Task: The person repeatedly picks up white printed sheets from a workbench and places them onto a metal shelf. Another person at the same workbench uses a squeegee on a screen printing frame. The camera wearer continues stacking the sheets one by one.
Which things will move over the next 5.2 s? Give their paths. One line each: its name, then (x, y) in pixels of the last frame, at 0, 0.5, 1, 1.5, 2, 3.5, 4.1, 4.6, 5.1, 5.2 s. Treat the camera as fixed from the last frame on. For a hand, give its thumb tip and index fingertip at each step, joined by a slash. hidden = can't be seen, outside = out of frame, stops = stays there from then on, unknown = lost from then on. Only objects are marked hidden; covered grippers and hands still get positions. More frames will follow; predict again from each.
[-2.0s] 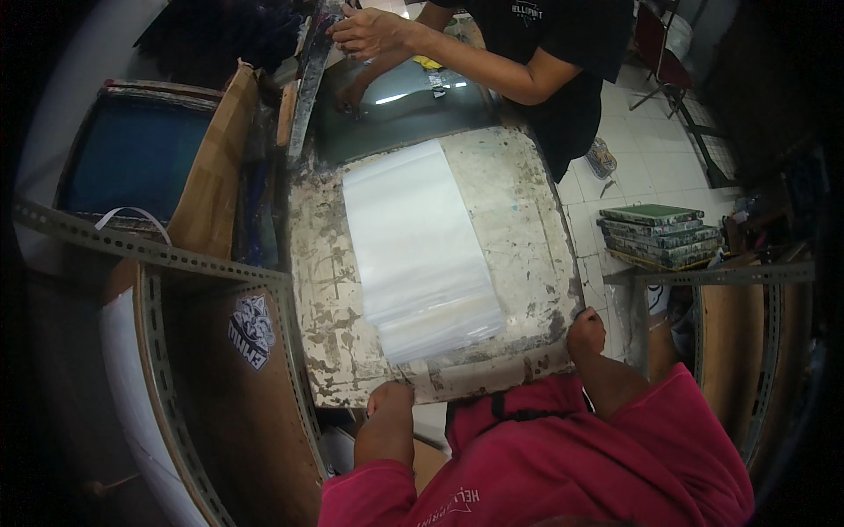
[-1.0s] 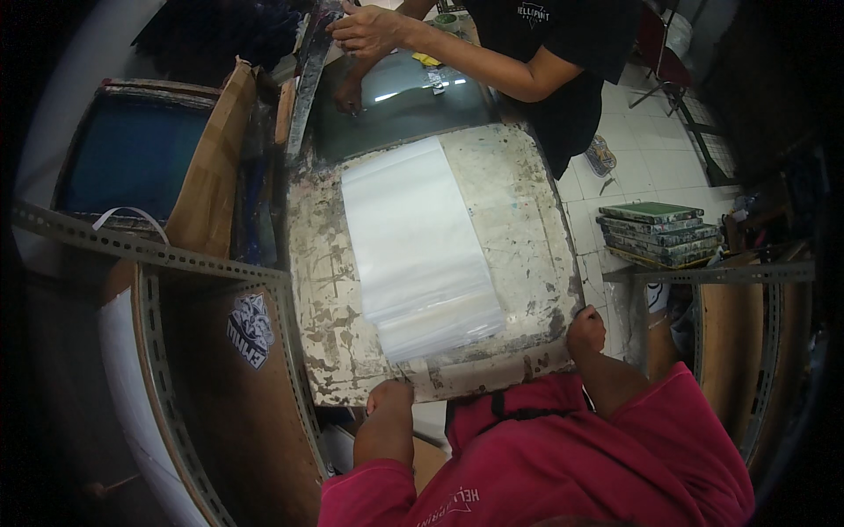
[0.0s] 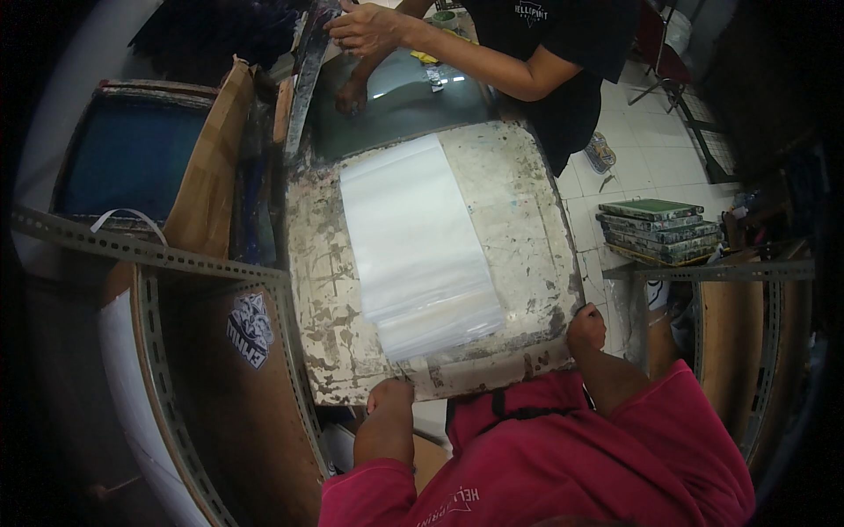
left hand: (406, 399)/(400, 403) (406, 400)/(402, 398) (406, 403)/(398, 416) (403, 397)/(401, 398) (402, 397)/(400, 398) (404, 398)/(398, 405) (403, 397)/(399, 402) (404, 399)/(399, 402) (405, 385)/(404, 385) (404, 384)/(403, 384)

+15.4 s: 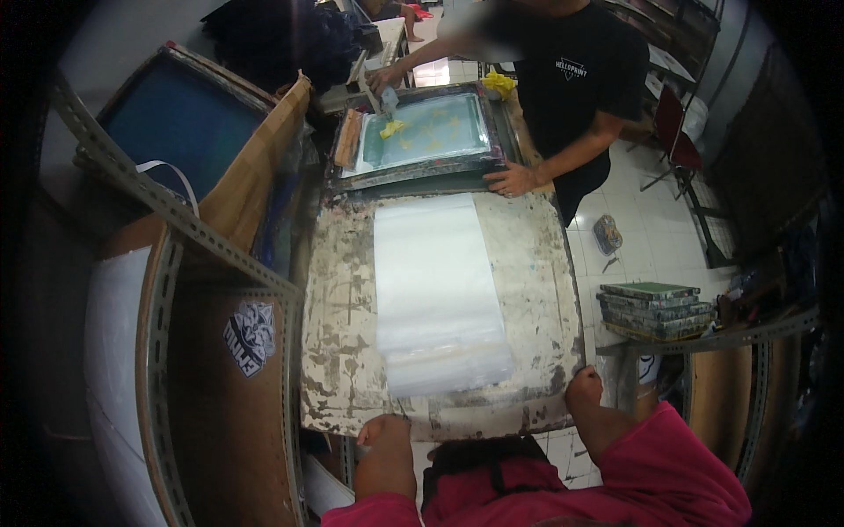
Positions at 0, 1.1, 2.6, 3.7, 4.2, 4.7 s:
left hand: (386, 444)/(384, 447) (388, 446)/(385, 447) (384, 443)/(381, 449) (377, 422)/(376, 411) (376, 416)/(376, 407) (397, 417)/(392, 415)
right hand: (592, 367)/(587, 375) (592, 367)/(588, 376) (592, 367)/(586, 376) (558, 360)/(594, 350) (560, 365)/(587, 355) (572, 374)/(577, 371)

